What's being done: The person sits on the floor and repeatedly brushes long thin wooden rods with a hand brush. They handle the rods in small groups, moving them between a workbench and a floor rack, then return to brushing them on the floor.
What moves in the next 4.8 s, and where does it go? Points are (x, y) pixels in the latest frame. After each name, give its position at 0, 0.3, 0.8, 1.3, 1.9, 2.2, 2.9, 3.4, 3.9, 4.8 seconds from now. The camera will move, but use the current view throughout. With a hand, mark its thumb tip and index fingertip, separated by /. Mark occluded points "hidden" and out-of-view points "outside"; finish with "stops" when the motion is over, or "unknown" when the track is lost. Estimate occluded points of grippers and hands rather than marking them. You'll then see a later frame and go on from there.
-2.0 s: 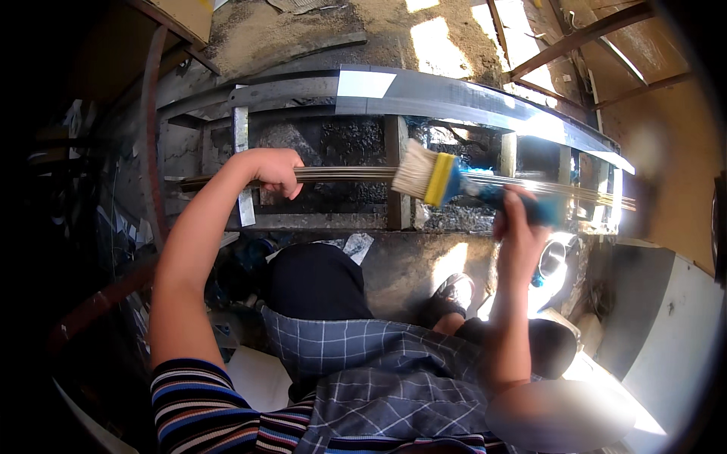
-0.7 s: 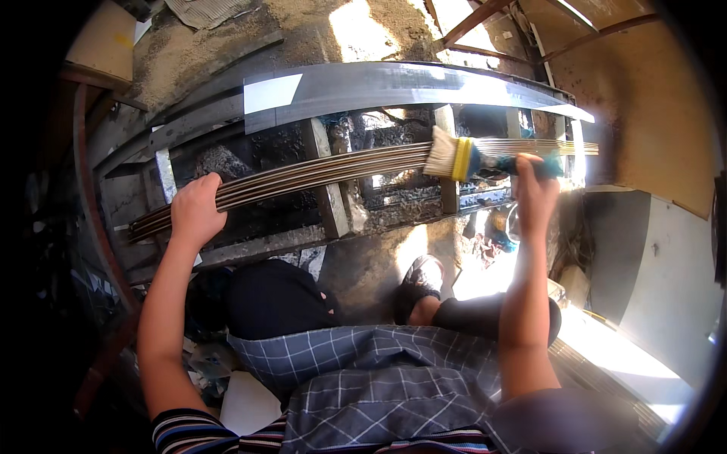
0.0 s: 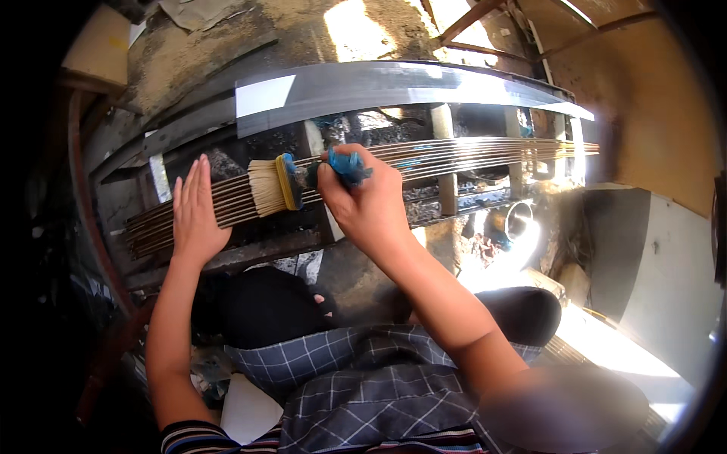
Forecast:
wide brush with teal handle and yellow band: (304, 178) (511, 156) (478, 174) (452, 160) (587, 164) (574, 231) (536, 230) (315, 190) (548, 164) (531, 159)
bundle of long thin rods: (381, 166) (357, 172) (321, 169) (357, 160) (405, 151) (400, 149) (386, 150) (359, 160) (357, 162) (407, 158)
left hand: (230, 203)/(208, 157) (222, 203)/(208, 160) (211, 215)/(199, 160) (211, 193)/(205, 159) (193, 193)/(192, 162) (187, 196)/(184, 166) (204, 191)/(200, 184) (219, 200)/(222, 184) (215, 201)/(216, 194) (190, 213)/(193, 202)
right hand: (325, 170)/(328, 163) (545, 153)/(542, 152) (529, 186)/(524, 178) (484, 158)/(482, 153) (608, 168)/(605, 169) (588, 240)/(585, 243) (551, 239)/(553, 237) (357, 183)/(358, 175) (576, 168)/(571, 170) (561, 162)/(557, 161)

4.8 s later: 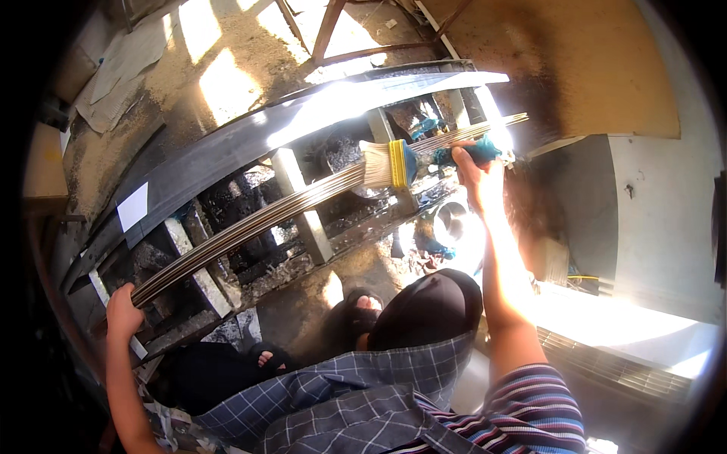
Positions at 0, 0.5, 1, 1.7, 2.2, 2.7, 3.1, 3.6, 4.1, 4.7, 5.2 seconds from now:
wide brush with teal handle and yellow band: (418, 161) (526, 130) (510, 208) (504, 236) hidden hidden hidden hidden hidden hidden hidden
bundle of long thin rods: (307, 199) (331, 186) (343, 169) (401, 216) outside hidden hidden hidden hidden hidden hidden
left hand: (133, 306)/(132, 297) (122, 306)/(118, 299) (118, 302)/(116, 292) (245, 409)/(228, 400) outside unknown
right hand: (458, 150)/(455, 151) (547, 128)/(547, 129) (525, 215)/(520, 222) (368, 404)/(366, 386) outside outside unknown

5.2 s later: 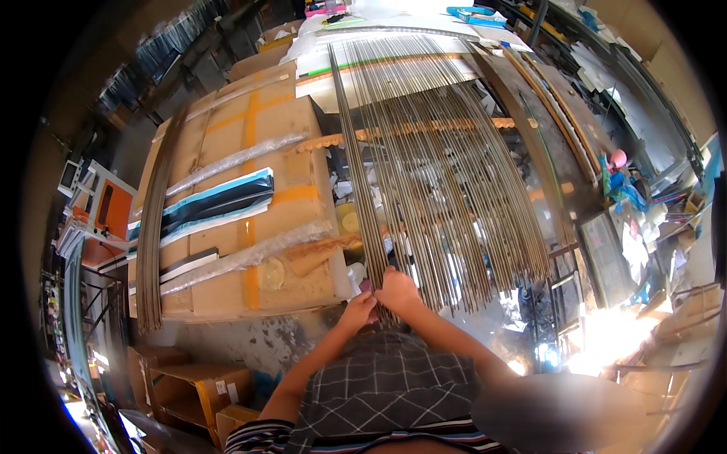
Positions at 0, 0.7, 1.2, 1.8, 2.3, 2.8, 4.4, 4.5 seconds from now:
right hand: (379, 290)/(391, 280) (397, 279)/(404, 277) (378, 289)/(389, 285) (379, 277)/(385, 280) (394, 275)/(400, 275) (381, 285)/(391, 283) stops

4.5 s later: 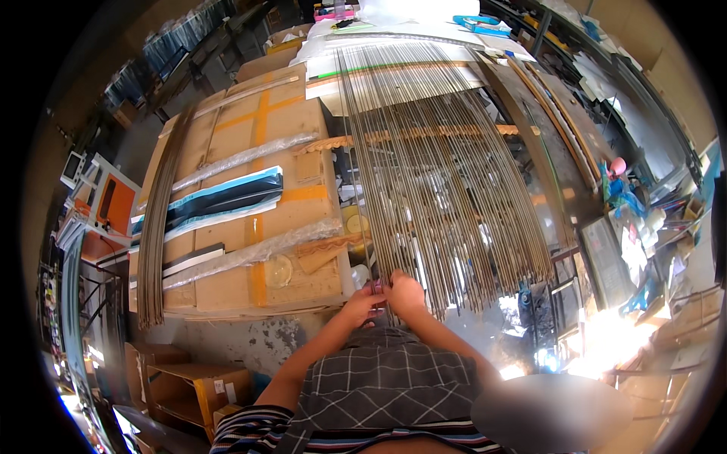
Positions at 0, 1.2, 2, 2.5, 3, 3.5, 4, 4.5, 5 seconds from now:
right hand: (385, 287)/(395, 282) (387, 274)/(392, 275) (396, 277)/(401, 276) (400, 280)/(408, 281) (398, 284)/(403, 285) (397, 286)/(403, 287) (400, 271)/(401, 278) (405, 278)/(406, 285) (407, 272)/(409, 281)

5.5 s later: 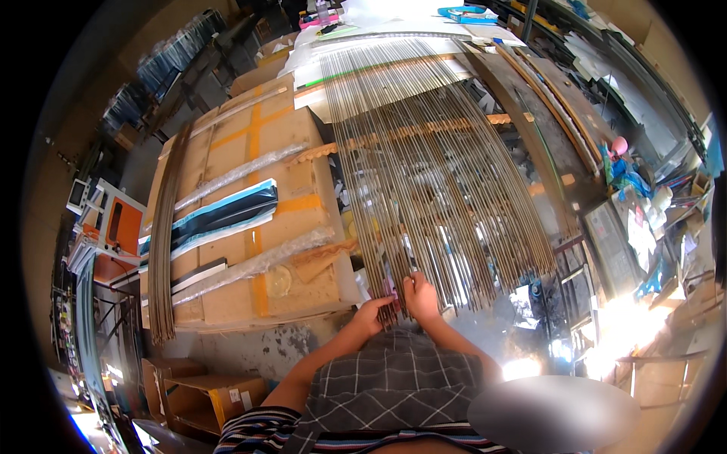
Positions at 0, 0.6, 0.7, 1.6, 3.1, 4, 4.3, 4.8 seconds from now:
bundle of long thin rods: hidden hidden hidden hidden (175, 259) (171, 250) (147, 238) (195, 242)
left hand: (388, 296)/(394, 298) (383, 294)/(399, 295) (382, 294)/(399, 295) (337, 335)/(349, 332) (188, 377)/(192, 376) (150, 321)/(153, 320) (159, 267)/(167, 267) (212, 264)/(209, 277)
right hand: (408, 277)/(412, 280) (405, 283)/(415, 286) (405, 282)/(415, 286) (378, 317)/(388, 315) (181, 316)/(183, 314) (178, 309)/(181, 312) (160, 304)/(163, 314) (235, 382)/(248, 389)

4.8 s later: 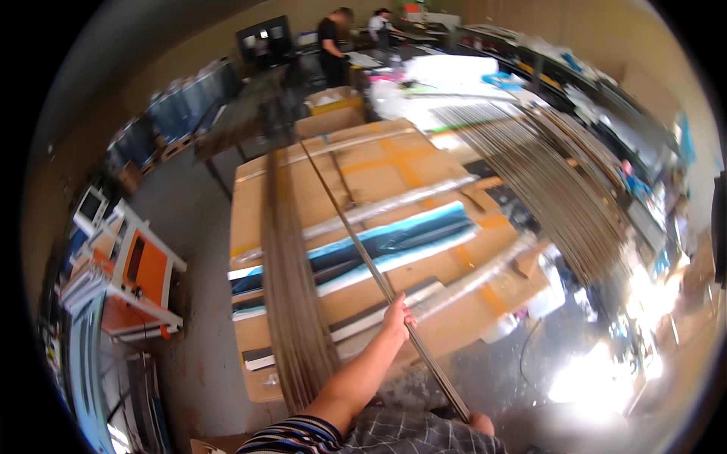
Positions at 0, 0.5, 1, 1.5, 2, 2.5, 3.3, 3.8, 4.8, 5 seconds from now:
bundle of long thin rods: (373, 267) (594, 297) (612, 392) (652, 351) (663, 332) (678, 326) (672, 345) (666, 322) (635, 309) (636, 322)
left hand: (402, 291)/(401, 307) (602, 337)/(591, 347) (607, 393)/(605, 397) (622, 372)/(626, 367) (638, 354)/(638, 354) (656, 349)/(658, 348) (674, 353)/(669, 354) (652, 307)/(650, 304) (623, 293)/(624, 291) (612, 280)/(614, 278)
right hand: (455, 420)/(466, 421) (506, 445)/(504, 448) outside (698, 329)/(696, 347) (698, 300)/(696, 309) unknown

